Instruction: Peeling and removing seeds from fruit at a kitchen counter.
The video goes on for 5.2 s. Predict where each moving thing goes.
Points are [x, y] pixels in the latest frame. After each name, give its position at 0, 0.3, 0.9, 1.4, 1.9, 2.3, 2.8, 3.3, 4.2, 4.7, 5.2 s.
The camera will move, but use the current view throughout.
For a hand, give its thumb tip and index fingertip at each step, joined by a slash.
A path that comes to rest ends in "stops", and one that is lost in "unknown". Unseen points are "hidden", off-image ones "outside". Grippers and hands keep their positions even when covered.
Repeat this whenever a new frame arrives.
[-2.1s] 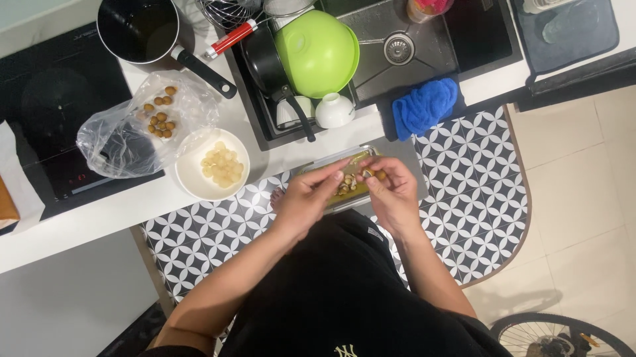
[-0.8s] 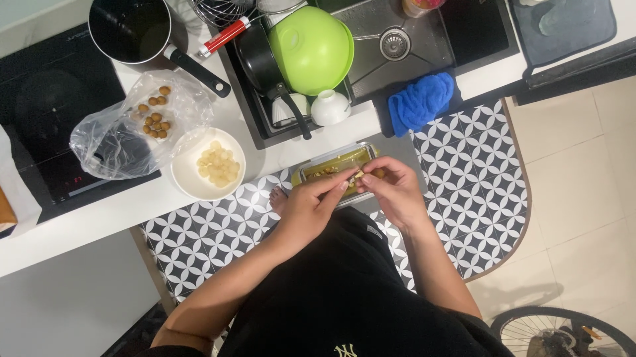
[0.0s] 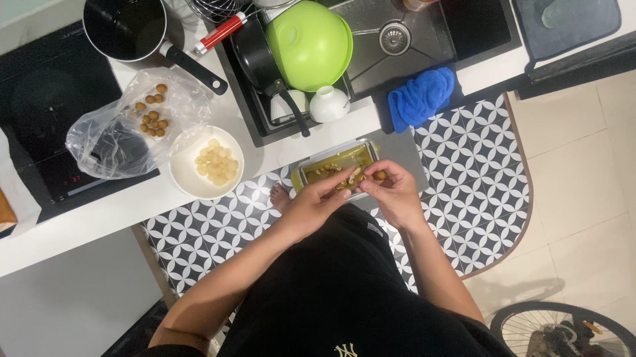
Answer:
longan fruit: [357, 178] [356, 180] [358, 177] [361, 173] [362, 167] [369, 163] [360, 160] [341, 158] [344, 157] stops
longan fruit: [380, 176] [373, 175] [372, 170] hidden hidden hidden [378, 162] [364, 163] [368, 164] [376, 165] [367, 163]
left hand: [349, 194]/[352, 169] [347, 190]/[357, 169] [349, 183]/[358, 166] [351, 179]/[359, 165] [348, 175]/[355, 160] [340, 178]/[336, 178] [346, 182]/[351, 153] [330, 177]/[337, 149] [333, 175]/[340, 151] [336, 182]/[345, 153] [336, 175]/[343, 151]
right hand: [364, 183]/[367, 173] [361, 184]/[366, 171] [362, 177]/[366, 167] [370, 173]/[369, 166] [371, 169]/[370, 162] [381, 158]/[369, 156] [367, 168]/[365, 152] [346, 162]/[348, 151] [348, 163]/[349, 146] [354, 169]/[357, 156] [347, 163]/[356, 146]

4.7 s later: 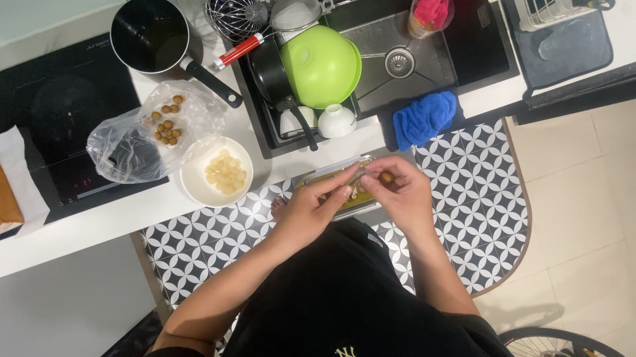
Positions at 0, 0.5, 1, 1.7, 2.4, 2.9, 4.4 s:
longan fruit: [362, 173] [360, 168] [359, 171] [361, 174] [345, 181] [304, 176] hidden
longan fruit: [387, 178] [379, 175] [380, 177] [386, 174] [372, 181] hidden [370, 177]
left hand: [350, 192]/[358, 165] [350, 186]/[356, 163] [350, 190]/[356, 162] [351, 187]/[358, 164] [338, 196]/[342, 171] [337, 205]/[334, 202] [351, 201]/[362, 173]
right hand: [365, 181]/[368, 169] [359, 175]/[369, 159] [365, 176]/[364, 160] [364, 177]/[365, 167] [351, 186]/[351, 175] [302, 175]/[307, 171] [369, 187]/[371, 168]

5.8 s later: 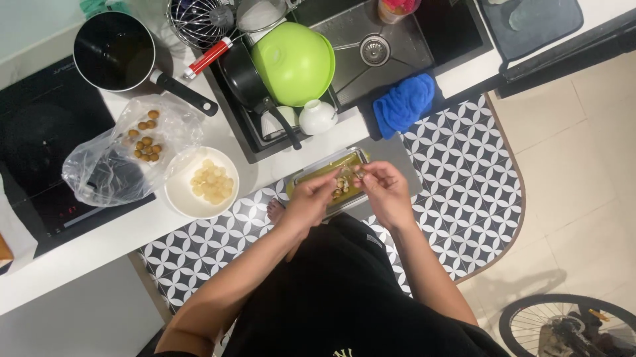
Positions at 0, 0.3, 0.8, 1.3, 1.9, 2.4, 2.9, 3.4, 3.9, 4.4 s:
left hand: [334, 183]/[339, 170] [339, 188]/[339, 180] [347, 190]/[354, 169] [343, 192]/[350, 168] [343, 197]/[348, 175] [344, 190]/[349, 172] [343, 202]/[347, 177] [342, 193]/[348, 174] [337, 195]/[341, 181] [343, 195]/[349, 177]
right hand: [367, 176]/[366, 168] [373, 175]/[370, 166] [361, 182]/[365, 170] [358, 181]/[359, 169] [354, 189]/[358, 175] [357, 185]/[359, 171] [354, 190]/[359, 175] [357, 183]/[360, 174] [355, 186]/[360, 177] [359, 188]/[364, 177]

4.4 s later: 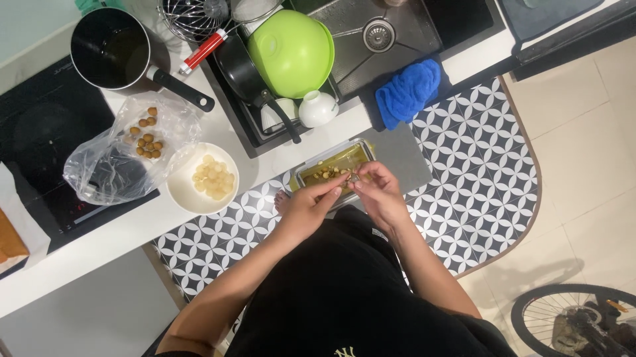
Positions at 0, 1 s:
left hand: [340, 191]/[347, 173] [331, 184]/[330, 183]
right hand: [358, 184]/[363, 173] [365, 172]/[359, 171]

